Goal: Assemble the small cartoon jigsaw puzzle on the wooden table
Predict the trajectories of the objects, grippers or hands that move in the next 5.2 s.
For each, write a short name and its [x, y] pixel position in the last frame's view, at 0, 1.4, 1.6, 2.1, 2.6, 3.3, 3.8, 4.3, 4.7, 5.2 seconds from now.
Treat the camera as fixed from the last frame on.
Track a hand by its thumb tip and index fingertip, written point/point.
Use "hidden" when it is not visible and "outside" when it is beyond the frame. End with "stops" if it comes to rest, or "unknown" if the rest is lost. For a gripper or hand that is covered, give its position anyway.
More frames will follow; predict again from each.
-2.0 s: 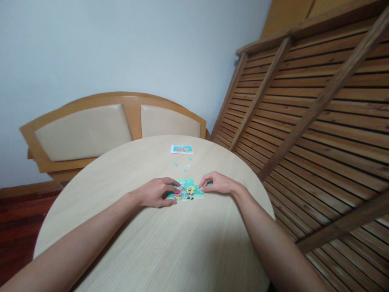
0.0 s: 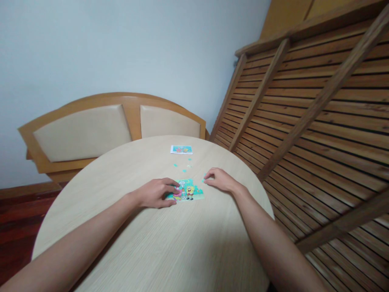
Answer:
right hand: [205, 182]/[204, 181] [211, 186]/[210, 183] [208, 186]/[208, 182] [205, 181]/[204, 180] [213, 174]/[211, 174] [209, 173]/[206, 172] [208, 177]/[209, 176] [203, 176]/[202, 177] [196, 182]/[196, 183] [200, 179]/[199, 180]

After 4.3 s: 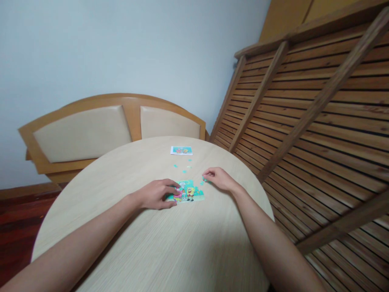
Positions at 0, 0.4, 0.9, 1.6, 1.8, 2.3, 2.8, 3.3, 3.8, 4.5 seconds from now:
small turquoise puzzle piece: [176, 166] [176, 166] [176, 166] [176, 166] [176, 166] [183, 171] [200, 174] stops
right hand: [203, 177]/[202, 178] [196, 183]/[196, 184] [200, 180]/[200, 181] [192, 168]/[189, 168] [177, 167]/[175, 165] [186, 171]/[182, 172] [203, 173]/[199, 172] [200, 183]/[197, 183] [210, 178]/[207, 177] [207, 173]/[204, 173]

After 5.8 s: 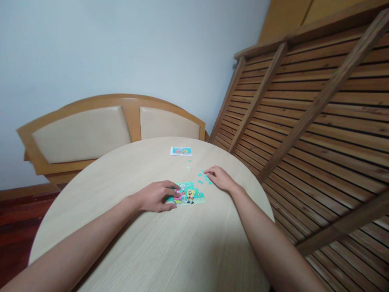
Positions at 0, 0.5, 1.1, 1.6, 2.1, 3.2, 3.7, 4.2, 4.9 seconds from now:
small turquoise puzzle piece: [189, 161] [189, 161] [191, 165] [197, 179] [197, 180] [196, 183] [195, 186] hidden hidden
right hand: [207, 174]/[204, 174] [196, 171]/[194, 169] [193, 167]/[191, 167] [198, 183]/[198, 185] [203, 180]/[201, 178] [197, 186]/[194, 186] [196, 186]/[196, 187] [201, 180]/[200, 181] [209, 180]/[210, 180]

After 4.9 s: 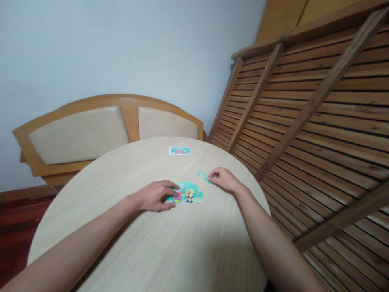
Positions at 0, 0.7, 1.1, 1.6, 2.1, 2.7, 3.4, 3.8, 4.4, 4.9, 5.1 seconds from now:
right hand: [208, 179]/[208, 178] [209, 184]/[209, 182] [209, 184]/[208, 182] [211, 176]/[209, 175] [209, 176]/[209, 175] [214, 175]/[212, 176] [208, 179]/[210, 177] [203, 177]/[204, 177] [196, 183]/[196, 184] stops

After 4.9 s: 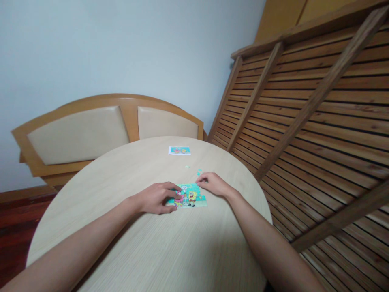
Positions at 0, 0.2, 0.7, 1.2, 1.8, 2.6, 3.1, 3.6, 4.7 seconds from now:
right hand: [198, 184]/[196, 184] [198, 184]/[196, 185] [204, 175]/[199, 172] [201, 181]/[198, 178] [204, 182]/[201, 176] [196, 178]/[195, 174] [199, 179]/[198, 178] [202, 178]/[197, 179] [197, 184]/[197, 182]

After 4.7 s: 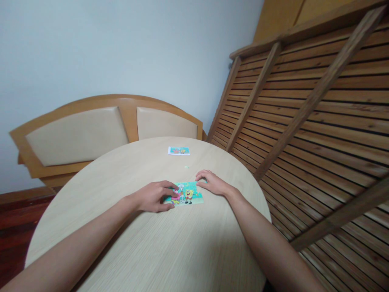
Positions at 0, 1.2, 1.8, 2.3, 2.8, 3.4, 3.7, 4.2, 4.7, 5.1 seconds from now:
small turquoise puzzle piece: hidden hidden [205, 183] [204, 183] [203, 183] [199, 185] stops
right hand: [196, 184]/[196, 182] [198, 176]/[197, 176] [207, 181]/[209, 181] [204, 186]/[205, 183] [204, 187]/[204, 183] [199, 190]/[199, 185] [199, 190]/[198, 186] [199, 189]/[198, 188] [211, 175]/[210, 176] [212, 180]/[212, 181]

